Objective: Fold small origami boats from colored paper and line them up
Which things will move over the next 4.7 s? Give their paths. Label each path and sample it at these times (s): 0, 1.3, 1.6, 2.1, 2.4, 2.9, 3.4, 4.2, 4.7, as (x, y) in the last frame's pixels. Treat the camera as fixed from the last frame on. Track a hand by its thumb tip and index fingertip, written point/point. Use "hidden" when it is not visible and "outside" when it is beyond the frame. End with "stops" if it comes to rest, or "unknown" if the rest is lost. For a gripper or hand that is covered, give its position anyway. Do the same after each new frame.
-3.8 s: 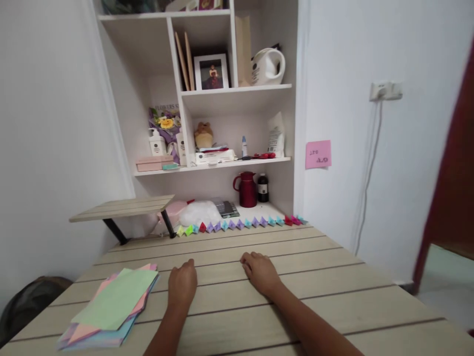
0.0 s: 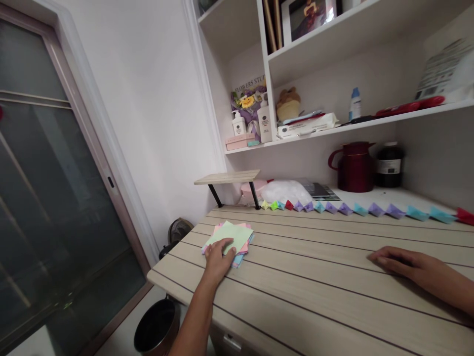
light green paper sheet: (231, 235) (222, 237) (220, 235) (219, 235) (218, 237) (219, 236) (219, 237) (230, 234) (221, 237)
left hand: (231, 249)/(234, 243) (251, 237)/(247, 225) (249, 235)/(245, 222) (248, 237)/(244, 220) (247, 238)/(247, 223) (246, 238)/(246, 227) (249, 236)/(246, 225) (239, 236)/(239, 238) (245, 242)/(241, 233)

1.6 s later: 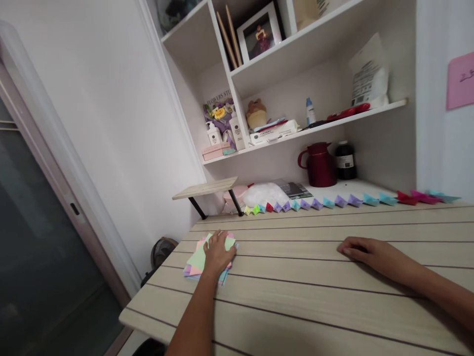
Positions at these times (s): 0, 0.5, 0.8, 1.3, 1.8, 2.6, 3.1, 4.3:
light green paper sheet: (203, 252) (202, 253) (201, 255) (201, 255) (202, 256) (215, 250) (207, 255) (208, 251)
left hand: (233, 247)/(227, 234) (232, 250)/(227, 232) (231, 251)/(230, 235) (231, 251)/(229, 239) (233, 248)/(230, 237) (222, 250)/(222, 253) (229, 256)/(225, 247) (222, 246)/(219, 241)

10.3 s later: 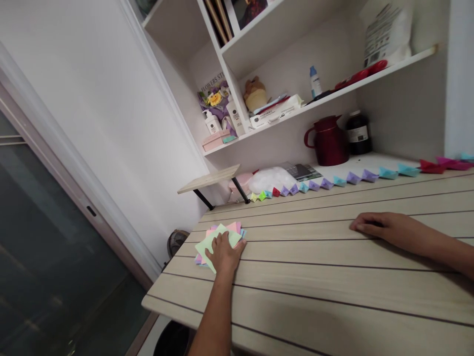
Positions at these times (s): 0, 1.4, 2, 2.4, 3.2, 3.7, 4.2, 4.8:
light green paper sheet: (213, 245) (212, 244) (212, 241) (210, 227) (284, 222) (369, 279) (383, 322) (392, 341)
left hand: (242, 241)/(229, 234) (234, 242)/(227, 234) (229, 239)/(228, 237) (211, 237)/(215, 233) (282, 225)/(280, 218) (390, 334)/(373, 295) outside/(387, 338) outside/(350, 331)
right hand: (354, 225)/(353, 232) (353, 225)/(354, 233) (353, 225)/(353, 232) (354, 225)/(354, 232) (355, 226)/(343, 219) (355, 227)/(344, 225) outside/(396, 309) outside/(423, 349)

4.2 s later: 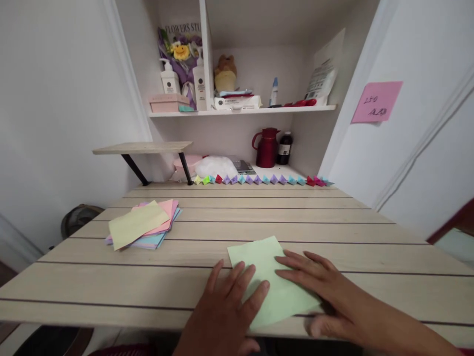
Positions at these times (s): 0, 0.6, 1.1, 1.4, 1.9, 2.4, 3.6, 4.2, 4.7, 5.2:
light green paper sheet: (268, 279) (269, 291) (257, 266) (256, 272) (257, 274) (268, 299) (260, 289) (260, 291) (276, 321) (296, 317)
left hand: (264, 352)/(268, 290) (248, 329)/(247, 291) (229, 277)/(231, 270) (226, 272)/(226, 250) (259, 310)/(254, 275) (278, 343)/(263, 299) (283, 344)/(275, 302) (268, 323)/(273, 312) (260, 338)/(276, 347) (253, 342)/(258, 329)
right hand: (307, 326)/(277, 269) outside/(284, 291) (290, 276)/(281, 259) (280, 263)/(274, 244) (282, 265)/(273, 247) outside/(273, 297) (291, 297)/(274, 271) (301, 327)/(282, 294) (309, 337)/(312, 341) (258, 286)/(269, 275)

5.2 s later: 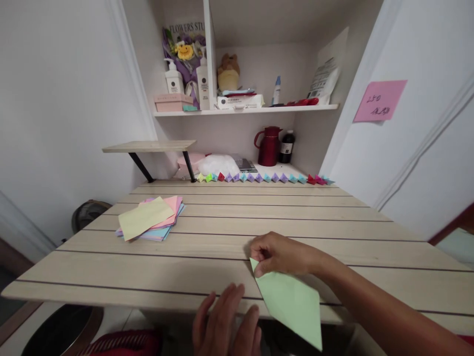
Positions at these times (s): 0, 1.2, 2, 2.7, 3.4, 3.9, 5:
light green paper sheet: (290, 302) (263, 281) (263, 277) (263, 291) (256, 215) (262, 223) (251, 210)
left hand: (251, 321)/(256, 311) (277, 331)/(266, 298) (252, 315)/(270, 293) (263, 316)/(270, 317) (253, 214)/(249, 217) (257, 217)/(252, 221) (240, 208)/(235, 216)
right hand: (256, 275)/(267, 265) (277, 278)/(280, 281) (311, 267)/(297, 250) (286, 324)/(274, 313) (273, 190)/(261, 196) (257, 219)/(258, 220) (279, 193)/(267, 202)

